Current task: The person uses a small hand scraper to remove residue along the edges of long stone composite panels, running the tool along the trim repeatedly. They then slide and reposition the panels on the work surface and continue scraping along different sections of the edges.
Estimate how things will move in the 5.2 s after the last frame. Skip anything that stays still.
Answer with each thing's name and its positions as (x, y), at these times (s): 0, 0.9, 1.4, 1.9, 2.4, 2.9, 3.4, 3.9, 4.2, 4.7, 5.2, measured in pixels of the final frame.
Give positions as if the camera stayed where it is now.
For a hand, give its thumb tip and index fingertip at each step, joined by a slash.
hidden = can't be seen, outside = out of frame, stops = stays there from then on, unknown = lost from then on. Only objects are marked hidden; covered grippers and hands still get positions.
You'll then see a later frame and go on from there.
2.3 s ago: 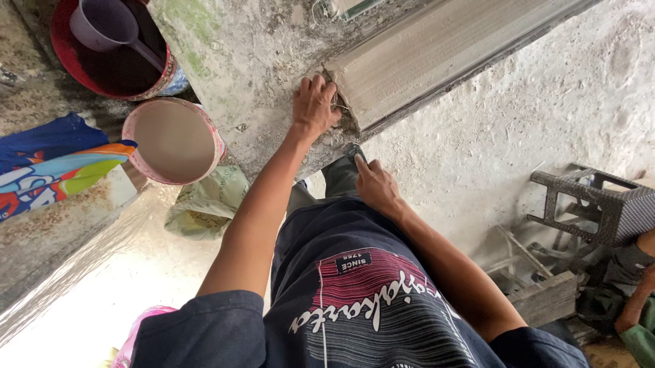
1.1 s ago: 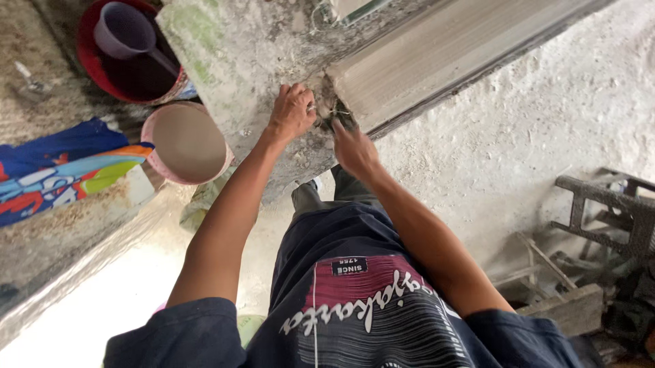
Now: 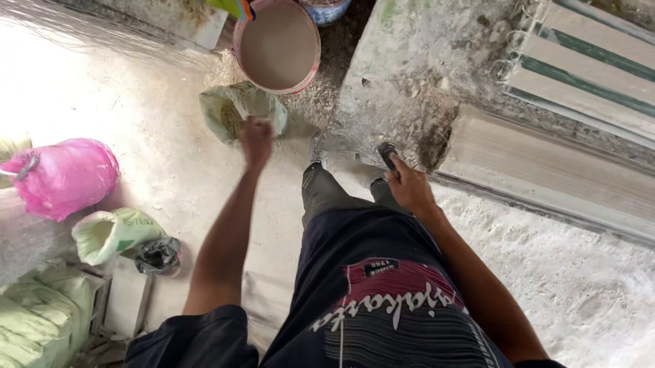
small hand scraper: (390, 158) (450, 179) (426, 193) (419, 196) (422, 192) (416, 195) (420, 185) (410, 190) (413, 184) (417, 182) (407, 190)
left hand: (270, 117)/(265, 119) (441, 155)/(432, 144) (439, 167)/(441, 162) (432, 166)/(437, 160) (434, 170)/(442, 159) (435, 166)/(443, 162) (441, 157)/(431, 153) (441, 163)/(433, 157) (439, 159)/(431, 154) (426, 162)/(416, 161) (425, 161)/(423, 159)
right hand: (385, 170)/(390, 148) (449, 175)/(444, 179) (437, 168)/(435, 175) (431, 173)/(437, 176) (424, 169)/(428, 173) (422, 167)/(425, 173) (424, 175)/(426, 181) (425, 166)/(420, 169) (424, 169)/(424, 175) (415, 164)/(418, 173) (423, 163)/(425, 171)

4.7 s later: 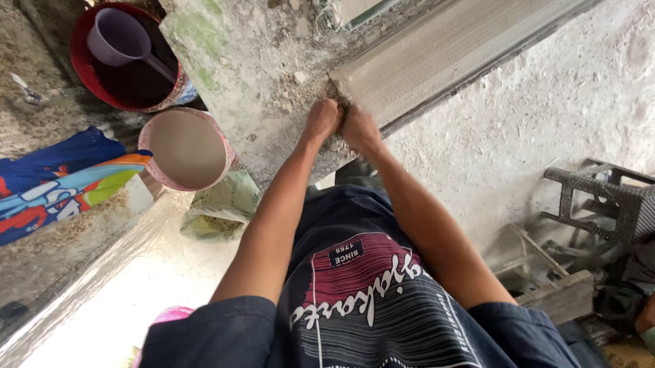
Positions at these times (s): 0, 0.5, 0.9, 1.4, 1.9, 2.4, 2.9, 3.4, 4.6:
small hand scraper: (353, 125) (350, 139) (361, 137) (373, 136) (361, 129) (360, 132) (357, 132) (379, 97) (295, 77)
left hand: (347, 101)/(342, 107) (344, 102)/(343, 101) (346, 94)/(344, 96) (355, 105)/(355, 104) (351, 110)/(351, 109) (347, 107)/(347, 108) (347, 112)/(347, 115) (339, 101)/(340, 107) (364, 86)/(344, 89)
right hand: (336, 115)/(348, 116) (339, 109)/(349, 111) (341, 96)/(350, 97) (347, 103)/(355, 109) (343, 117)/(346, 112) (327, 101)/(334, 96) (330, 89)/(341, 87) (355, 82)/(359, 95) (291, 95)/(293, 65)

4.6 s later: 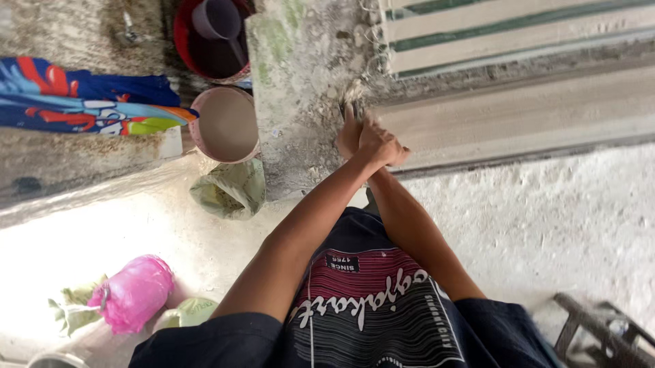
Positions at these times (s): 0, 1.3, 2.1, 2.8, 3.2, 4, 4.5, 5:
small hand scraper: (350, 112) (352, 137) (363, 120) (329, 79) (397, 87) (318, 90) (357, 165) (366, 176)
left hand: (408, 145)/(389, 139) (340, 170)/(311, 140) (325, 156)/(294, 132) (325, 159)/(296, 131) (325, 157)/(299, 132) (321, 160)/(298, 130) (327, 172)/(313, 143) (322, 174)/(314, 140)
right hand: (340, 126)/(353, 103) (355, 153)/(359, 126) (376, 133)/(362, 118) (338, 92)/(340, 82) (404, 98)/(401, 85) (324, 103)/(321, 83) (362, 182)/(359, 160) (371, 192)/(366, 176)

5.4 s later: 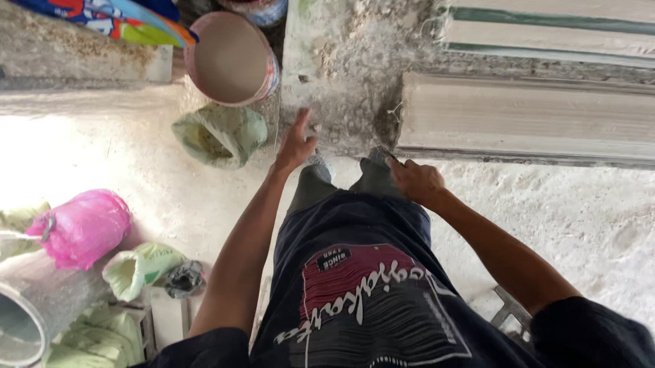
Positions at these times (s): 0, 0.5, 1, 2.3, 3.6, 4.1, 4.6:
small hand scraper: (384, 158) (284, 123) (304, 91) (388, 174) (450, 165) (439, 153) (441, 202)
left hand: (314, 132)/(311, 100) (264, 121)/(251, 108) (278, 123)/(280, 122) (326, 146)/(335, 127) (347, 104)/(337, 63) (311, 109)/(311, 98) (249, 140)/(247, 148)
right hand: (382, 171)/(379, 155) (296, 130)/(298, 128) (318, 109)/(306, 87) (388, 185)/(387, 166) (448, 171)/(444, 155) (440, 162)/(439, 148) (435, 192)/(439, 179)

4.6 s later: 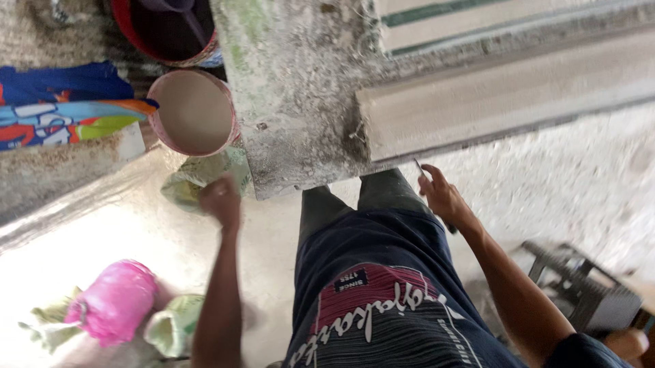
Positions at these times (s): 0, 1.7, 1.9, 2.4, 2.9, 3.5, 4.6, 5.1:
small hand scraper: (430, 186) (460, 153) (461, 151) (487, 149) (549, 136) (614, 122) outside outside
left hand: (230, 177)/(231, 185) (333, 158)/(336, 126) (336, 145)/(335, 121) (411, 127)/(420, 98) (451, 126)/(452, 83) (447, 134)/(448, 89) (520, 97)/(512, 54) (582, 91)/(564, 51)
right hand: (421, 178)/(422, 164) (481, 126)/(473, 126) (477, 121)/(465, 124) (531, 115)/(511, 119) (590, 107)/(584, 104) outside/(637, 88) outside outside

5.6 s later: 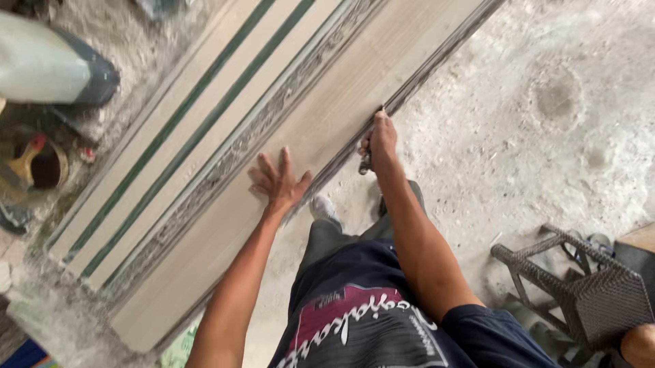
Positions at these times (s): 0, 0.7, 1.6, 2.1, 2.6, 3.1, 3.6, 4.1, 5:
small hand scraper: (369, 148) outside outside outside outside outside outside outside outside
left hand: (314, 170)/(285, 143) (404, 68)/(368, 46) (386, 87)/(351, 71) outside outside outside outside outside outside
right hand: (384, 98)/(374, 108) outside outside outside outside outside outside outside outside

